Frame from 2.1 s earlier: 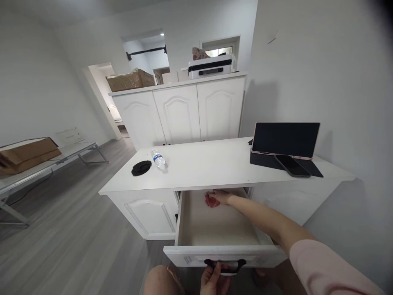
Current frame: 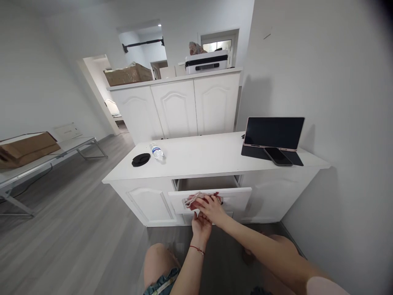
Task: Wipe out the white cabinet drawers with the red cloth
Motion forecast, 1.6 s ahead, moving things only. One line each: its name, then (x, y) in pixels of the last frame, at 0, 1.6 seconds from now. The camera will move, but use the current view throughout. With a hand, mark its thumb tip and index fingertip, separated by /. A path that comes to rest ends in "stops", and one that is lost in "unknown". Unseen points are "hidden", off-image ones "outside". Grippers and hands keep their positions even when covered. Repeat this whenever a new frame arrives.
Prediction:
left hand: (198, 209)/(202, 206) (183, 226)/(182, 226)
right hand: (201, 210)/(191, 206) (192, 201)/(191, 198)

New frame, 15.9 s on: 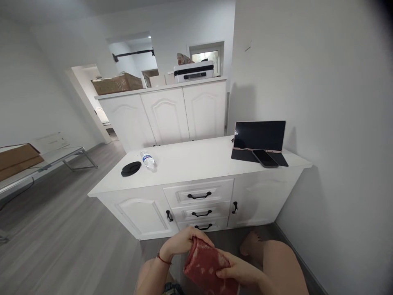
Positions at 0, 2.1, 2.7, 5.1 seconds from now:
red patterned cloth: (209, 266) (243, 218) (186, 216) hidden
white drawer with black handle: (200, 193) (203, 226) (206, 241) (208, 240)
left hand: (206, 252)/(213, 248) (205, 230)/(201, 234) (206, 246)/(203, 251) (207, 246)/(203, 253)
right hand: (220, 277)/(205, 253) (246, 221)/(243, 218) (197, 224)/(185, 217) unknown

